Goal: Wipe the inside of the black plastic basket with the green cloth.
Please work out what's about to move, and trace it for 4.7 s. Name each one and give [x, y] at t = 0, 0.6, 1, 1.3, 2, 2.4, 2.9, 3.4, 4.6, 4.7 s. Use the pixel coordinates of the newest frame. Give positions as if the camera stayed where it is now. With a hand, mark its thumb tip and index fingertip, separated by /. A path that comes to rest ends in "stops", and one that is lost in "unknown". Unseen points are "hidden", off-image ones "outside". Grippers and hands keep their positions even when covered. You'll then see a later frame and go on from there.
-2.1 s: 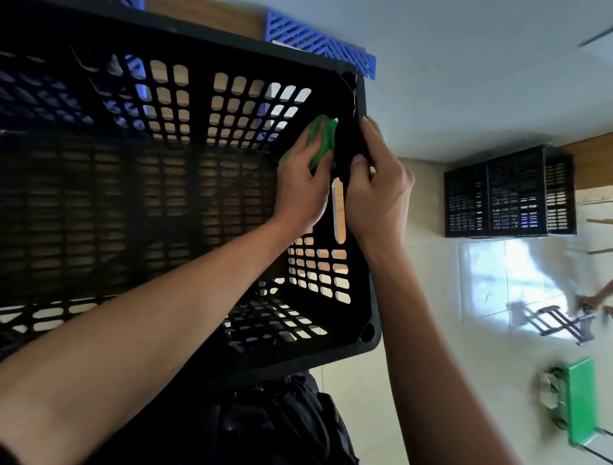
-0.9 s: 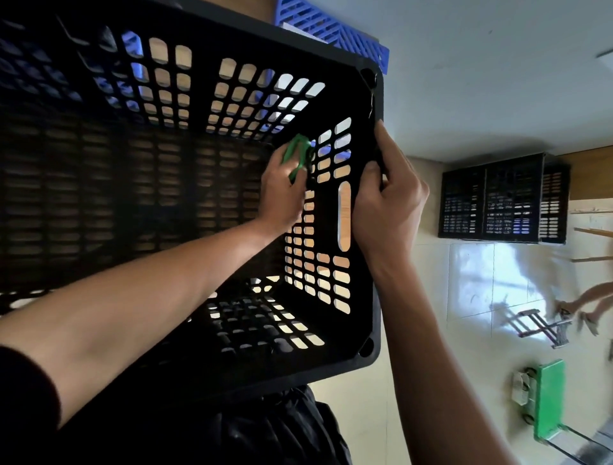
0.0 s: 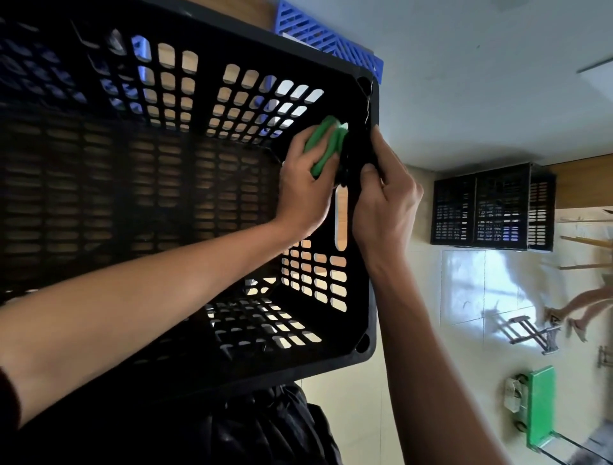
black plastic basket: [168, 201] [154, 206] [151, 213] [162, 209] [170, 211] [172, 215] [170, 214] [178, 215] stops
green and gray cloth: [327, 144] [310, 177] [303, 191] [293, 182] [286, 230] [288, 177] [287, 244] [298, 171] [332, 266] [336, 274]
left hand: [334, 155]/[332, 132] [311, 184]/[312, 166] [314, 199]/[311, 189] [289, 195]/[305, 199] [288, 237]/[293, 236] [286, 182]/[286, 169] [287, 257]/[290, 246] [298, 181]/[296, 165] [328, 293]/[346, 261] [333, 300]/[352, 274]
right hand: [375, 170]/[377, 128] [376, 171]/[376, 127] [370, 187]/[380, 138] [365, 228]/[381, 174] [368, 228]/[384, 173] [367, 226]/[383, 171] [366, 228]/[380, 172] [365, 228]/[380, 173] [379, 264]/[384, 236] [379, 264]/[385, 236]

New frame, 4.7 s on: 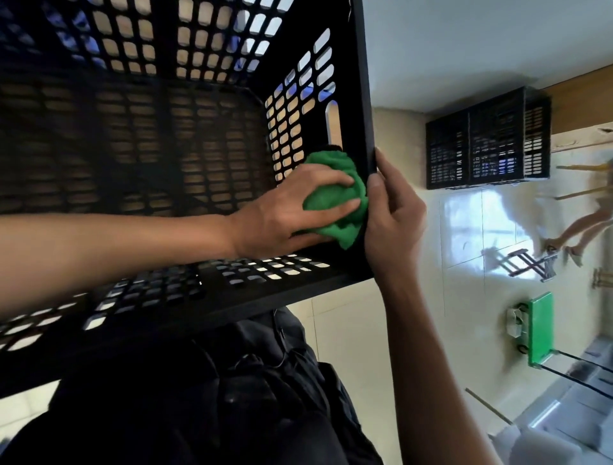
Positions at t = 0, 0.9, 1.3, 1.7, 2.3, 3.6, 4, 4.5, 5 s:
black plastic basket: [158, 153] [160, 166] [164, 165] [169, 160] [155, 173] [144, 150] [155, 146] [156, 154] [154, 151]
green and gray cloth: [334, 197] [279, 208] [306, 179] [296, 196] [274, 203] [303, 246] [294, 254] [259, 246] [295, 252]
left hand: [334, 224]/[351, 194] [254, 210]/[296, 207] [293, 189]/[306, 175] [288, 211]/[299, 191] [274, 192]/[275, 181] [300, 266]/[306, 264] [295, 268]/[304, 265] [248, 254]/[266, 249] [321, 238]/[325, 248]
right hand: [378, 178]/[381, 150] [378, 179]/[374, 154] [379, 178]/[375, 156] [378, 180]/[373, 156] [379, 179]/[372, 156] [354, 247]/[352, 189] [352, 249]/[348, 194] [354, 248]/[350, 194] [355, 241]/[350, 196]

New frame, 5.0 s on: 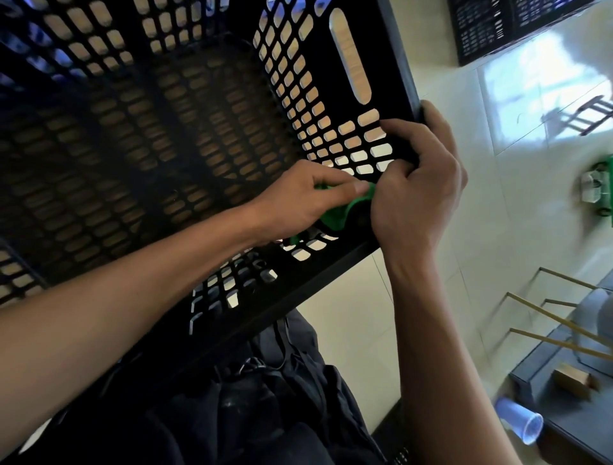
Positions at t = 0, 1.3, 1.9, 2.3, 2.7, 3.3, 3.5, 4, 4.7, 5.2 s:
black plastic basket: [172, 158] [176, 154] [173, 190] [168, 215] [110, 240] [110, 240] [110, 240] [110, 240] [101, 272] [85, 291]
green and gray cloth: [343, 207] [314, 200] [306, 225] [272, 195] [202, 143] [112, 127] [83, 145] [42, 257] [23, 414] [53, 386]
left hand: [368, 186]/[372, 192] [310, 192]/[322, 199] [320, 210]/[320, 225] [273, 159]/[290, 164] [154, 109]/[196, 98] [72, 121]/[70, 60] [37, 160]/[35, 123] outside outside outside
right hand: [405, 175]/[386, 125] [404, 172]/[394, 122] [405, 167]/[392, 113] [384, 166]/[378, 116] [259, 158]/[241, 81] [118, 124]/[81, 68] [71, 113]/[38, 110] [4, 220]/outside [16, 409]/outside [93, 360]/[79, 380]

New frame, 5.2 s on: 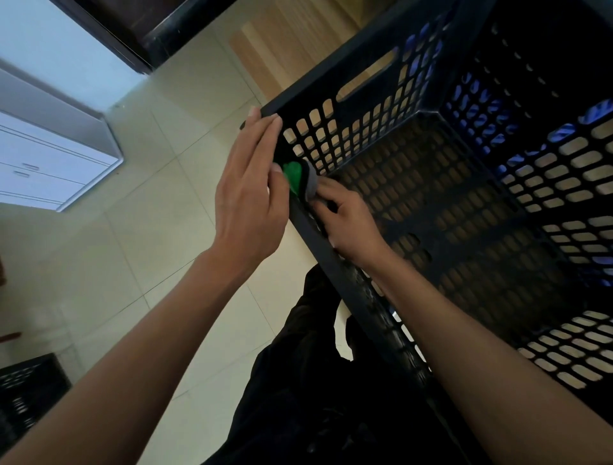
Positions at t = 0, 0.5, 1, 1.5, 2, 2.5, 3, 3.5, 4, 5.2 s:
black plastic basket: [455, 221] [451, 219] [447, 213] [444, 219] [456, 235] [460, 254] [456, 253] [460, 253] [464, 257] [453, 212]
green and gray cloth: [300, 180] [307, 194] [294, 175] [322, 211] [353, 249] [349, 257] [354, 262] [361, 270] [388, 309] outside
left hand: [267, 163]/[269, 122] [267, 164]/[270, 124] [264, 166]/[269, 123] [264, 166]/[279, 133] [268, 163]/[287, 140] [316, 232]/[301, 188] [310, 230]/[305, 189] [310, 230]/[308, 191] [313, 231]/[309, 189] [123, 20]/outside
right hand: [313, 201]/[298, 193] [325, 206]/[312, 197] [310, 194]/[293, 189] [341, 223]/[328, 227] [371, 246]/[347, 235] [364, 261]/[345, 256] [364, 270]/[363, 284] [375, 282]/[358, 282] [410, 317]/[383, 311] [136, 34]/outside

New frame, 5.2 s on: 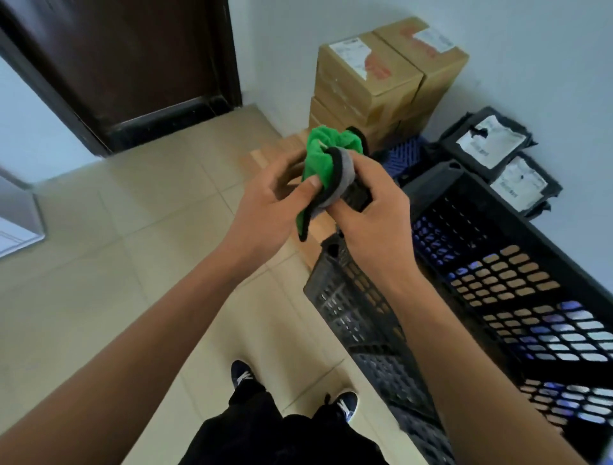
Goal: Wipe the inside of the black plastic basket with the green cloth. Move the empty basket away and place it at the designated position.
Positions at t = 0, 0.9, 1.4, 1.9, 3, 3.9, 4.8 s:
black plastic basket: [479, 326] [479, 326] [479, 326] [479, 326] [479, 326] [450, 317] [438, 348]
green and gray cloth: [329, 175] [282, 134] [316, 157] [323, 180] [314, 186] stops
left hand: [311, 181]/[317, 155] [265, 110]/[277, 112] [314, 147]/[318, 129] [315, 172]/[322, 161] [365, 142]/[383, 144] [494, 239]/[532, 232] [519, 272]/[560, 294]
right hand: [323, 191]/[334, 156] [292, 110]/[302, 93] [335, 139]/[343, 141] [332, 186]/[337, 184] [362, 157]/[373, 153] [428, 361]/[484, 413] [433, 444]/outside

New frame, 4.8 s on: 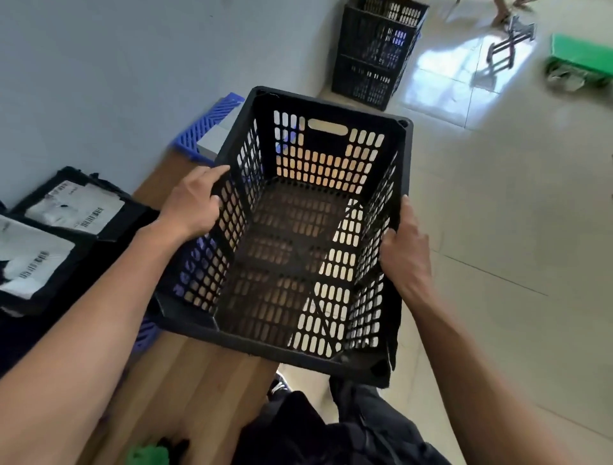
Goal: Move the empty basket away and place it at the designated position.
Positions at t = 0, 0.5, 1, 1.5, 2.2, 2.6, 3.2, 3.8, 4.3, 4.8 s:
black plastic basket: [297, 240] [379, 227] [471, 185] [492, 120] [513, 43] [507, 10] outside outside outside outside
left hand: [215, 197]/[225, 166] [312, 182]/[322, 149] [419, 136]/[428, 108] [448, 75]/[457, 59] [475, 8]/outside outside outside outside outside outside
right hand: [394, 231]/[406, 192] [472, 226]/[480, 193] [569, 193]/[590, 164] [582, 116]/[594, 97] [581, 35]/[599, 18] outside outside outside outside outside

